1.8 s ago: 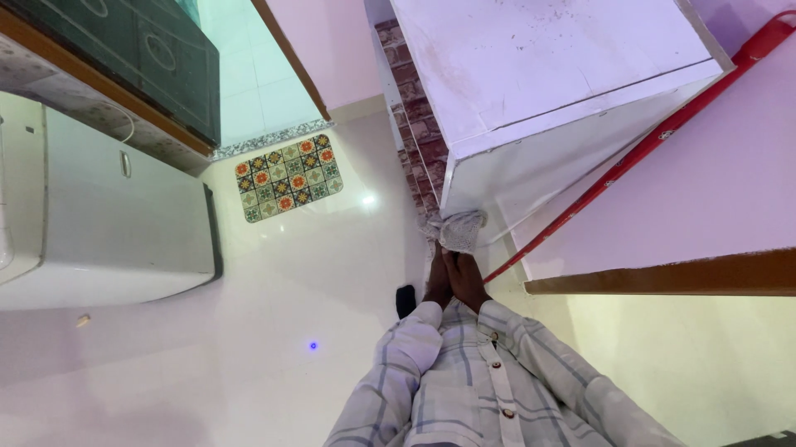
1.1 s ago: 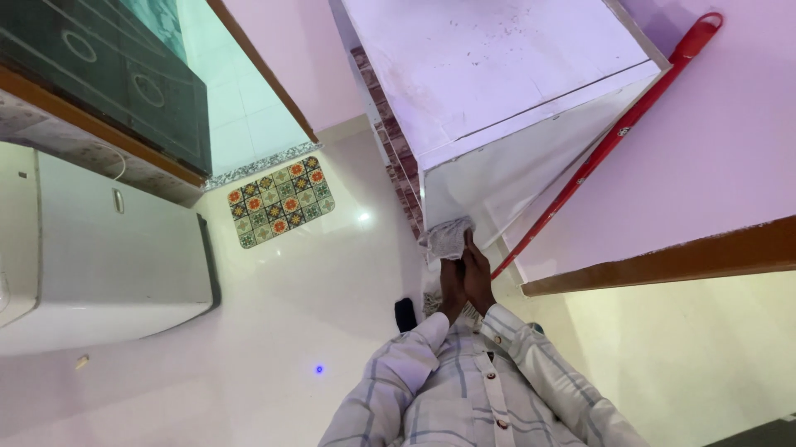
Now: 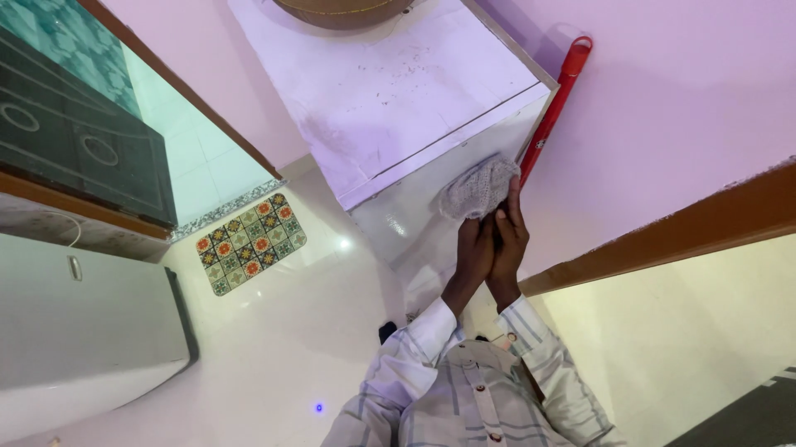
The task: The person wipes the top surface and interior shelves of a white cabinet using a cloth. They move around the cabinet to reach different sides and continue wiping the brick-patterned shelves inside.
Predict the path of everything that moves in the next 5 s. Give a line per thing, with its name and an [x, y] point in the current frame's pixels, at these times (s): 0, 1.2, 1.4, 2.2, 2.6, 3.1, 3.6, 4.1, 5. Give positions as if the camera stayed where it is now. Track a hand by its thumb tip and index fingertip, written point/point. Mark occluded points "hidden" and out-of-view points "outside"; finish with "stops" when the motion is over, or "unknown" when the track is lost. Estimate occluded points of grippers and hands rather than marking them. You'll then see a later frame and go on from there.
grey knitted cleaning cloth: [479, 189] [397, 185] [391, 186] [522, 96] [588, 71] [548, 160] [458, 234] [428, 249] [414, 227]
left hand: [489, 216]/[497, 211] [398, 236]/[379, 216] [394, 237]/[371, 216] [526, 160]/[529, 129] [579, 136]/[594, 103] [526, 208]/[532, 199] [446, 268]/[448, 265] [410, 282]/[414, 277] [420, 259]/[418, 243]
right hand: [498, 212]/[516, 180] [409, 249]/[415, 203] [403, 248]/[405, 209] [534, 158]/[558, 119] [578, 137]/[605, 103] [533, 200]/[525, 197] [453, 255]/[449, 255] [420, 273]/[420, 267] [416, 264]/[419, 234]

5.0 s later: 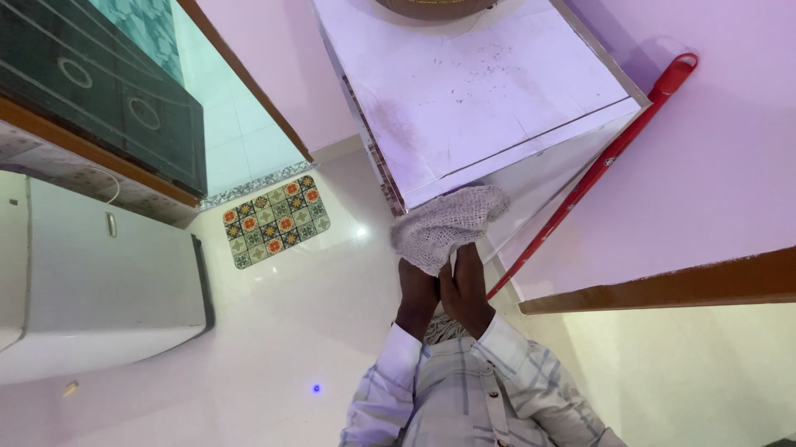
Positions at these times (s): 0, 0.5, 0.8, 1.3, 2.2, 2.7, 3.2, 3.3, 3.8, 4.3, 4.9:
grey knitted cleaning cloth: [445, 225] [460, 230] [482, 233] [531, 258] [447, 300] [361, 321] [313, 326] [310, 316] [332, 240] [325, 185] [342, 176]
left hand: [446, 259]/[446, 242] [464, 273]/[464, 258] [485, 283]/[486, 272] [542, 309]/[545, 281] [464, 353]/[461, 325] [369, 383]/[366, 356] [313, 389]/[311, 360] [308, 381]/[306, 351] [325, 294]/[325, 268] [311, 228]/[315, 201] [318, 217]/[331, 189]
right hand: [446, 262]/[451, 232] [469, 260]/[475, 236] [497, 267]/[501, 240] [553, 298]/[556, 267] [475, 345]/[472, 314] [379, 364]/[383, 340] [324, 371]/[328, 347] [323, 359]/[326, 338] [333, 284]/[343, 264] [317, 223]/[333, 203] [321, 204]/[347, 192]

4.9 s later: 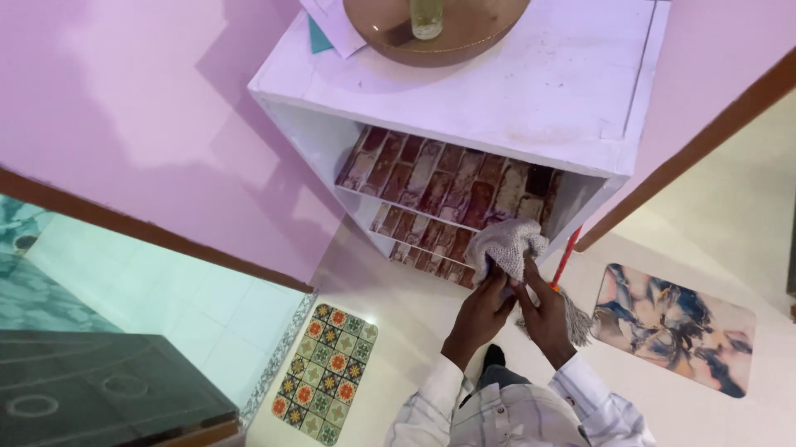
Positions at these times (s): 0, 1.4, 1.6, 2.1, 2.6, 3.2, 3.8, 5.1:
grey knitted cleaning cloth: [507, 246] [500, 205] [493, 202] [421, 180] [409, 177] [495, 206] [498, 214] [504, 203]
left hand: [514, 300]/[507, 264] [499, 237]/[505, 210] [492, 235]/[495, 212] [406, 209]/[408, 188] [399, 202]/[405, 186] [477, 234]/[493, 217] [467, 253]/[487, 231] [484, 242]/[494, 223]
right hand: [515, 284]/[526, 254] [496, 238]/[505, 237] [489, 236]/[498, 230] [408, 221]/[415, 190] [400, 212]/[400, 203] [481, 232]/[488, 230] [483, 241]/[503, 230] [502, 229]/[507, 229]

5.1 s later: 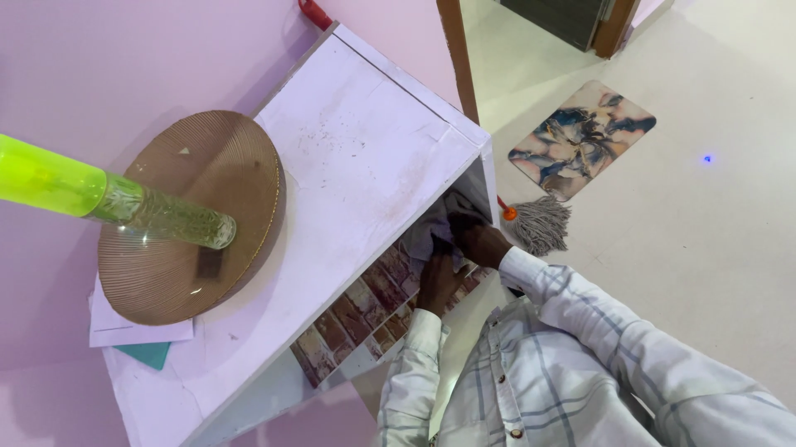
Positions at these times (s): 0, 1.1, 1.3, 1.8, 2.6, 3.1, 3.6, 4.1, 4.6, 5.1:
grey knitted cleaning cloth: [434, 228] hidden hidden hidden [341, 325] [328, 343] [397, 261] [413, 252] [402, 261] [410, 248]
left hand: [468, 266]/[452, 247] [415, 242]/[407, 239] [414, 243]/[407, 240] [424, 256]/[417, 253] [355, 349]/[346, 340] [352, 354]/[340, 349] [430, 289]/[409, 269] [435, 281]/[411, 259] [426, 271]/[416, 254] [428, 266]/[413, 246]
right hand: [459, 242]/[459, 237] [420, 188]/[419, 177] [423, 192]/[422, 181] [432, 219]/[431, 206] [353, 343]/[343, 320] [349, 359]/[328, 343] [431, 278]/[411, 256] [463, 259]/[434, 237] [428, 264]/[422, 236] [430, 266]/[418, 239]

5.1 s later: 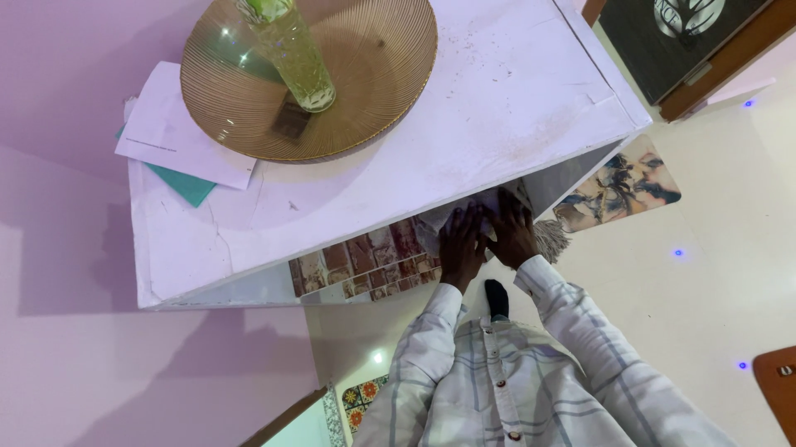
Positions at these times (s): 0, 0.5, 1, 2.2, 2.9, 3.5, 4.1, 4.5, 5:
grey knitted cleaning cloth: [473, 209] [474, 206] [473, 211] [416, 228] [299, 253] [299, 255] hidden hidden hidden
left hand: [483, 234]/[479, 208] [489, 234]/[476, 205] [470, 240]/[474, 208] [411, 261]/[408, 231] [310, 291]/[287, 266] [319, 287]/[296, 263] [311, 271]/[289, 247] [306, 253]/[286, 239] [290, 233]/[278, 224]
right hand: [481, 235]/[484, 204] [483, 238]/[485, 200] [475, 271]/[482, 209] [425, 293]/[426, 228] [320, 301]/[292, 262] [322, 287]/[298, 261] [297, 266]/[281, 247] [300, 252]/[294, 241] [331, 243]/[330, 234]

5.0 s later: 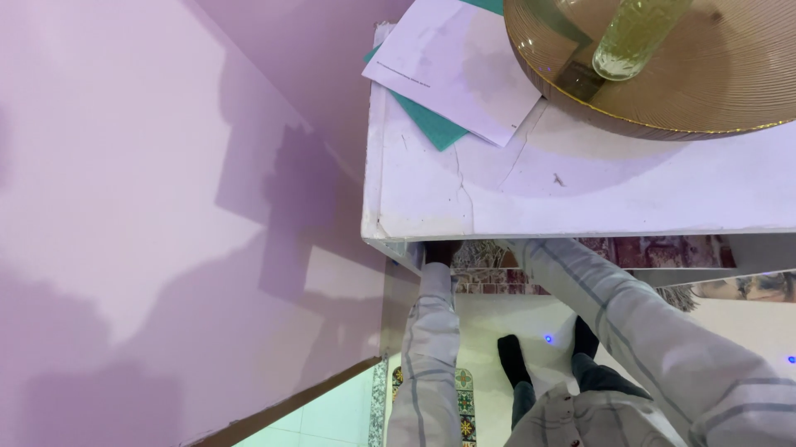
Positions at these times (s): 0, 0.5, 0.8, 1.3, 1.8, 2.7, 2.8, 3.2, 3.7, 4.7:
grey knitted cleaning cloth: hidden hidden hidden hidden [750, 265] [520, 250] [515, 247] [529, 259] [650, 283] [670, 283]
left hand: [465, 218]/[453, 204] [462, 219]/[450, 204] [485, 222]/[472, 206] [686, 246]/[681, 219] [722, 278]/[726, 248] [514, 288]/[506, 250] [506, 289]/[495, 253] [553, 306]/[538, 268] [648, 336]/[664, 290] [663, 319]/[677, 292]
right hand: [502, 243]/[499, 234] [562, 242]/[562, 234] [593, 239]/[595, 232] [716, 252]/[721, 245] [759, 280]/[781, 254] [533, 316]/[533, 273] [529, 314]/[525, 272] [571, 322]/[568, 292] [710, 333]/[720, 304] [686, 308]/[705, 286]

